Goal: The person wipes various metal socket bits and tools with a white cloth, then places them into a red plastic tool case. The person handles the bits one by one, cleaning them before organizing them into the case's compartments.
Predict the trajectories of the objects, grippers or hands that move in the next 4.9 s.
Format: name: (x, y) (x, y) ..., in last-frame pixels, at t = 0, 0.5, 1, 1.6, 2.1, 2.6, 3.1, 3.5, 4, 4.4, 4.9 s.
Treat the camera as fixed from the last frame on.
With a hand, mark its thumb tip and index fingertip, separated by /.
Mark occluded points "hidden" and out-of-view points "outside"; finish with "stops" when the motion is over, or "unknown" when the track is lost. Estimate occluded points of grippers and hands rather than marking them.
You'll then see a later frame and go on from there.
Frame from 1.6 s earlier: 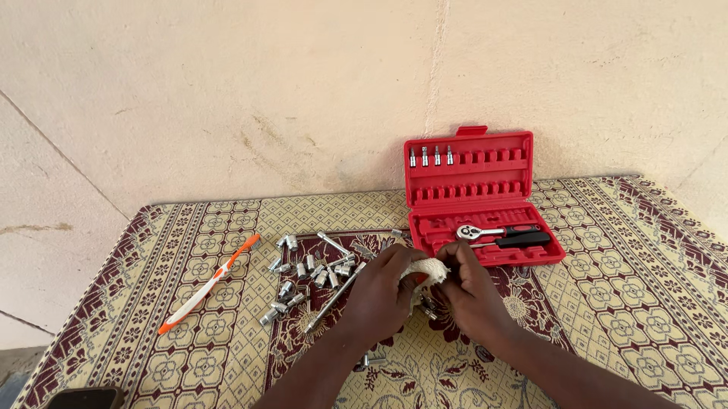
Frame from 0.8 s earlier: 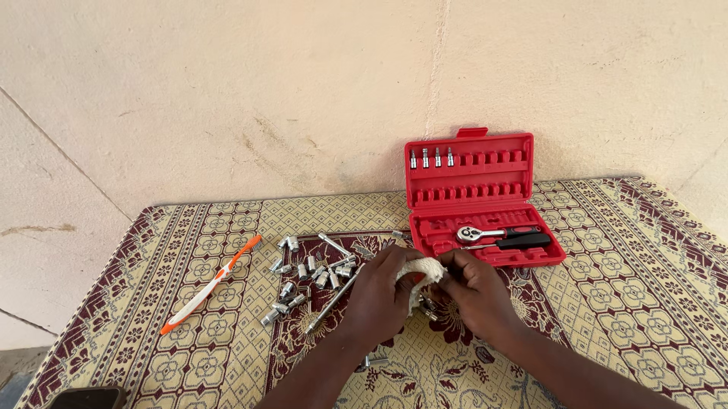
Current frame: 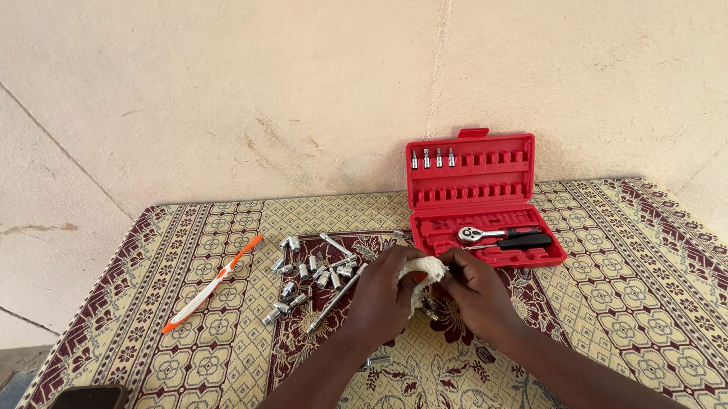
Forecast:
right hand: (438, 276)/(431, 269) (451, 253)/(443, 246) (444, 275)/(441, 265) (443, 271)/(435, 268) (444, 272)/(438, 265) (448, 279)/(434, 268) (443, 276)/(435, 270) (442, 275)/(435, 266) (446, 272)/(440, 279) (442, 277)/(437, 268) (444, 277)/(433, 267)

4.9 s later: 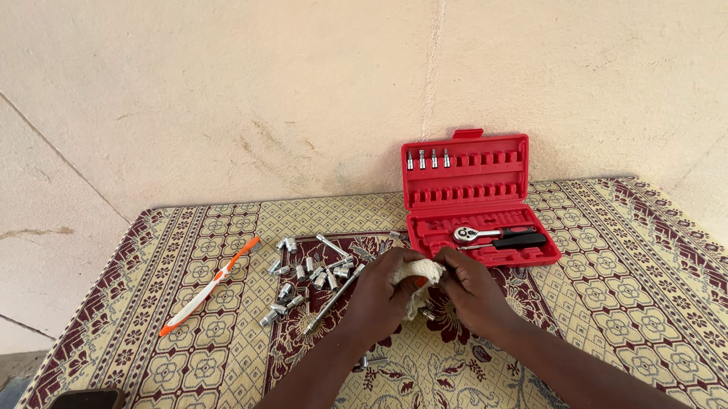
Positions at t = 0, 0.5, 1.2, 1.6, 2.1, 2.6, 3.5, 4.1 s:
chrome socket bit: hidden hidden hidden hidden hidden (443, 251) (475, 149) (465, 156)
right hand: (441, 277)/(429, 267) (439, 271)/(430, 267) (444, 275)/(431, 272) (442, 270)/(432, 267) (437, 271)/(432, 261) (451, 254)/(446, 249) (478, 144)/(482, 142) (465, 151)/(469, 147)

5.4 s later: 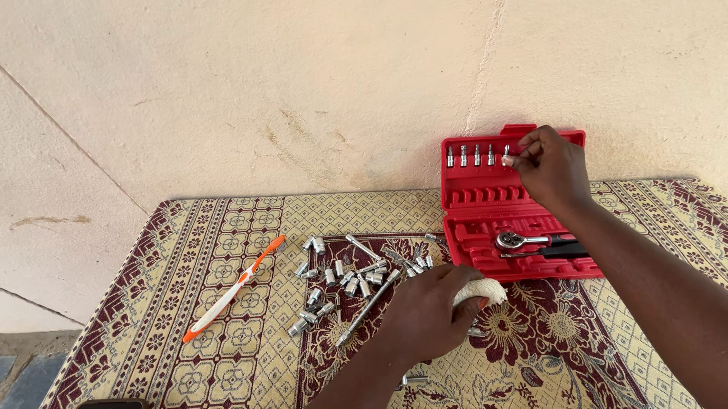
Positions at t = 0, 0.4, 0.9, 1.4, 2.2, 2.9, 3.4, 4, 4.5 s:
white cloth: (481, 291) (483, 291) (469, 281) (441, 259) (434, 266) (437, 268) (445, 272) (458, 282) (465, 282)
chrome socket bit: (475, 332) (475, 332) (475, 332) (475, 332) (479, 334) (483, 336) (486, 276) (474, 278) hidden
left hand: (478, 306)/(477, 275) (481, 305)/(478, 276) (474, 290)/(469, 270) (439, 254)/(439, 239) (438, 255)/(430, 242) (443, 256)/(433, 241) (452, 263)/(446, 246) (461, 277)/(454, 252) (468, 292)/(466, 263)
right hand: (515, 159)/(526, 149) (509, 157)/(526, 148) (512, 168)/(535, 158) (473, 299)/(479, 290) (474, 340)/(483, 310) (489, 349)/(483, 327) (490, 279)/(483, 271) (474, 281)/(470, 271) (479, 285)/(469, 270)

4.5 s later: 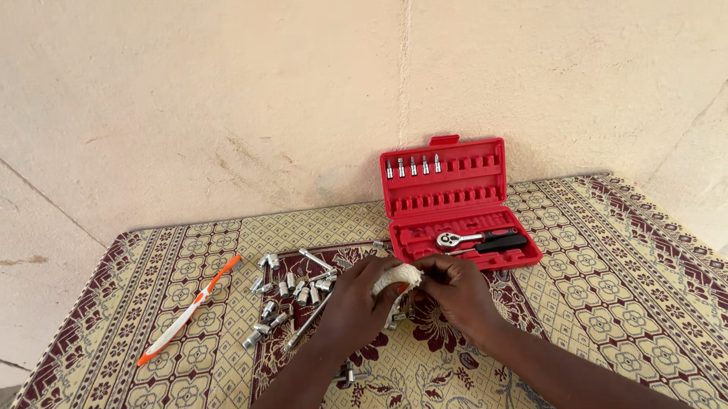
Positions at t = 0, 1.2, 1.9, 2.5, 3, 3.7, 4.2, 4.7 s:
right hand: (419, 282)/(409, 269) (425, 283)/(412, 273) (425, 282)/(412, 267) (424, 284)/(410, 276) (424, 286)/(413, 277) (420, 285)/(409, 276) (424, 287)/(417, 284) (418, 282)/(412, 279)

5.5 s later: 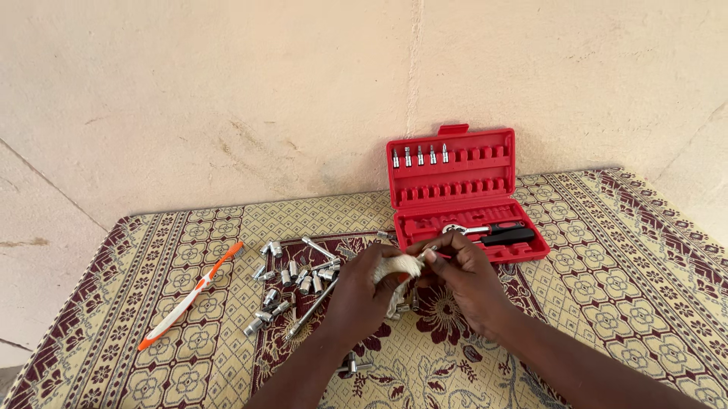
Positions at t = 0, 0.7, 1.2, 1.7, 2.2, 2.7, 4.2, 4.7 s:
white cloth: (399, 269) (399, 266) (403, 268) (397, 266) (399, 266) (389, 258) stops
left hand: (407, 273)/(400, 252) (400, 274)/(400, 250) (399, 278)/(403, 254) (395, 275)/(400, 252) (398, 271)/(397, 250) (392, 263)/(388, 244) stops
right hand: (427, 256)/(422, 253) (420, 276)/(411, 255) (421, 278)/(410, 259) (421, 273)/(414, 256) (418, 262)/(410, 263) (431, 244)/(421, 254) (426, 260)/(422, 249) (425, 260)/(425, 249)

